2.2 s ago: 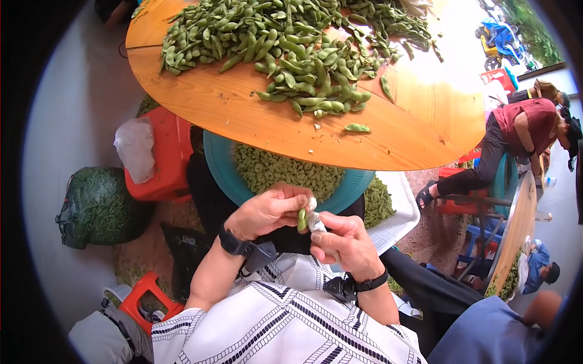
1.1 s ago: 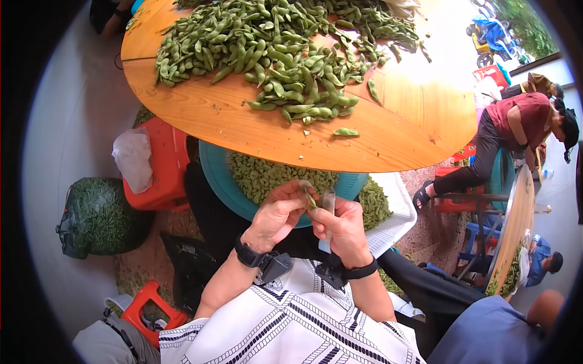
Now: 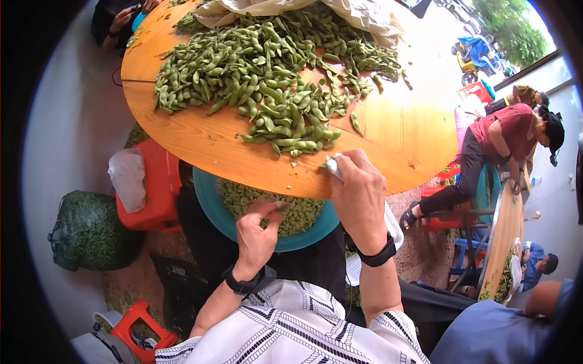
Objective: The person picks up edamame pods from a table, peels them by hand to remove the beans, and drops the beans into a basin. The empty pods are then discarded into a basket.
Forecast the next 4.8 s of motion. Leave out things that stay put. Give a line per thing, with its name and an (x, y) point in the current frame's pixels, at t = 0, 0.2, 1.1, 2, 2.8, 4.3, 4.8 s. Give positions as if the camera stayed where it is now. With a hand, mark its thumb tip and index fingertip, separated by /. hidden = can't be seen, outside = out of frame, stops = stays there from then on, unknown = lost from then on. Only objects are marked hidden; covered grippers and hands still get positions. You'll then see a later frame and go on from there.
small blade with taped handle: (333, 167) (350, 209) (306, 236) (310, 242) (311, 244) (390, 208) (319, 152)
green edamame pod: (325, 165) (327, 207) (297, 228) (299, 230) (300, 232) hidden hidden
left hand: (279, 213)/(282, 204) (297, 220)/(299, 211) (296, 220)/(293, 219) (306, 235)/(298, 228) (301, 235)/(298, 226) (271, 212)/(274, 204) (276, 217)/(278, 210)
right hand: (336, 171)/(338, 163) (329, 211)/(331, 214) (309, 249)/(300, 226) (311, 250)/(305, 232) (313, 254)/(309, 231) (383, 211)/(386, 200) (323, 153)/(324, 145)

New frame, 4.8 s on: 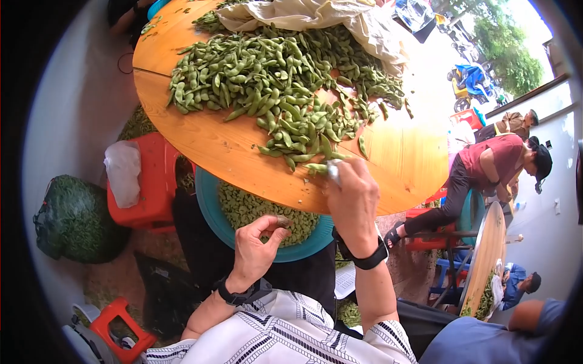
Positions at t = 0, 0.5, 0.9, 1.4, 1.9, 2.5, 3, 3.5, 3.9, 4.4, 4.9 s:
small blade with taped handle: (332, 171) (331, 242) (310, 245) (301, 259) (301, 254) (321, 249) (325, 240) (317, 228) (318, 230) (318, 233) (328, 239)
green edamame pod: (317, 168) (310, 233) (299, 233) (288, 255) (285, 239) (300, 241) (302, 239) (297, 238) (300, 231) (303, 229) (301, 238)
left hand: (283, 229)/(285, 222) (304, 224)/(306, 217) (301, 230)/(296, 224) (297, 249)/(293, 254) (294, 248)/(288, 240) (297, 240)/(297, 239) (292, 229)/(298, 231) (293, 221)/(301, 225) (293, 222)/(297, 221) (293, 231)/(293, 212) (293, 232)/(296, 225)
right hand: (336, 173)/(337, 166) (312, 246)/(322, 229) (313, 257)/(305, 242) (300, 266)/(293, 258) (303, 262)/(299, 246) (311, 244)/(308, 245) (311, 237)/(309, 235) (305, 222)/(307, 228) (306, 224)/(305, 232) (303, 228)/(301, 234) (313, 241)/(311, 237)

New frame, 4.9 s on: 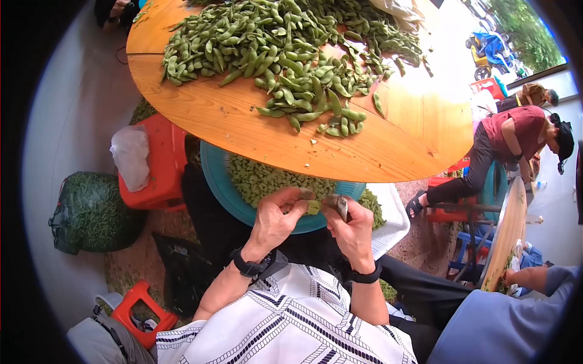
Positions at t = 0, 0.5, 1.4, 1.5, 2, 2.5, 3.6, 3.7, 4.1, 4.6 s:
small blade with taped handle: (343, 208) (349, 222) (337, 253) (348, 248) (339, 206) (328, 207) (340, 214) (334, 217) (378, 223) (428, 223)
green edamame pod: (312, 207) (315, 215) (313, 235) (320, 237) (316, 203) (310, 213) (319, 211) (317, 208) (343, 216) hidden
left hand: (304, 201)/(307, 194) (314, 211)/(318, 214) (318, 232)/(315, 231) (319, 235)/(315, 232) (308, 202)/(308, 200) (305, 207)/(310, 211) (309, 216)/(305, 201) (312, 216)/(311, 202) (283, 201)/(285, 190) (304, 125)/(306, 111)
right hand: (326, 211)/(324, 206) (327, 220)/(327, 213) (329, 247)/(329, 233) (333, 240)/(332, 232) (323, 198)/(320, 203) (314, 205)/(316, 213) (328, 210)/(324, 208) (325, 214)/(318, 208) (361, 214)/(356, 208) (420, 217)/(421, 214)

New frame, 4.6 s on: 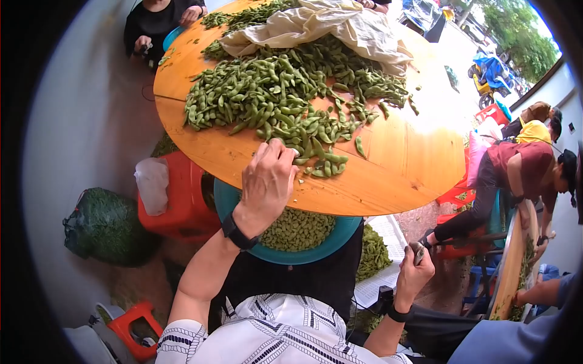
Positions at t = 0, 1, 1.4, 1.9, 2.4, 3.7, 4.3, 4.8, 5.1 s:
small blade with taped handle: (417, 253) (312, 237) (381, 255) (308, 223) (313, 217) (302, 254) (302, 260) (311, 247) (326, 236)
green edamame pod: hidden (290, 237) (266, 232) (241, 231) (236, 233) (293, 242) (289, 252) (297, 238) (304, 233)
left hand: (292, 167)/(292, 156) (280, 224)/(286, 226) (257, 213)/(265, 219) (229, 215)/(238, 220) (224, 220)/(233, 223) (289, 233)/(288, 235) (289, 234)/(294, 245) (297, 235)/(297, 234) (297, 233)/(301, 229)
right hand: (409, 248)/(410, 245) (311, 250)/(307, 230) (369, 260)/(370, 239) (311, 229)/(313, 222) (314, 224)/(310, 215) (302, 263)/(295, 249) (298, 271)/(290, 261) (310, 257)/(305, 241) (309, 243)/(308, 246)

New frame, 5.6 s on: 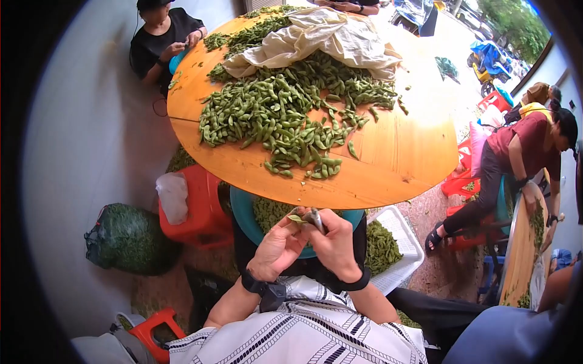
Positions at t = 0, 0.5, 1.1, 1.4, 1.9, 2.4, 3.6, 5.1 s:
small blade with taped handle: (317, 220) (346, 219) (333, 160) (339, 179) (323, 186) (313, 207) (329, 209) (337, 209)
green edamame pod: (299, 218) (327, 209) hidden hidden hidden hidden hidden hidden
green edamame pod: hidden hidden hidden (320, 175) (313, 179) (303, 199) (310, 210) (315, 212)
left hand: (296, 220)/(300, 210) (292, 225)/(297, 215) (288, 198)/(292, 191) (310, 173)/(313, 167) (309, 172)/(309, 171) (302, 188)/(300, 195) (297, 203)/(299, 196) (314, 198)/(320, 211)
right hand: (307, 225)/(307, 221) (336, 221)/(339, 211) (342, 163)/(341, 156) (322, 186)/(322, 185) (326, 201)/(315, 179) (313, 218)/(306, 206) (312, 210)/(309, 208) (315, 221)/(325, 205)

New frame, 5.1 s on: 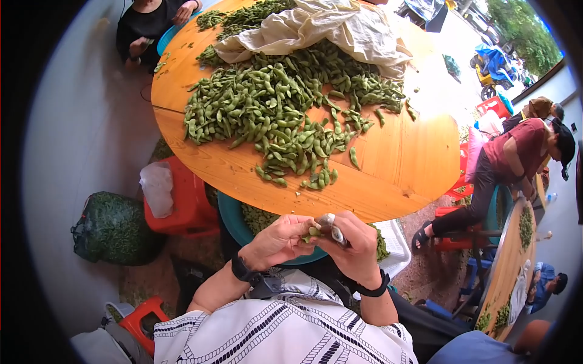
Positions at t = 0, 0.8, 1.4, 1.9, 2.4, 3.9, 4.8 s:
small blade with taped handle: (336, 233) (345, 241) (387, 245) (387, 234) (337, 225) (350, 223) (361, 233)
green edamame pod: (312, 234) (318, 231) (360, 239) hidden hidden hidden hidden
left hand: (312, 219)/(317, 233) (316, 227)/(317, 223) (291, 224)/(294, 216) (300, 187)/(297, 179) (305, 208)/(308, 216) (244, 221)/(243, 235) (246, 222)/(245, 215)
right hand: (312, 244)/(324, 228) (322, 230)/(324, 227) (371, 242)/(374, 239) (375, 231)/(376, 228) (319, 226)/(319, 212) (343, 215)/(332, 217) (361, 232)/(350, 236)

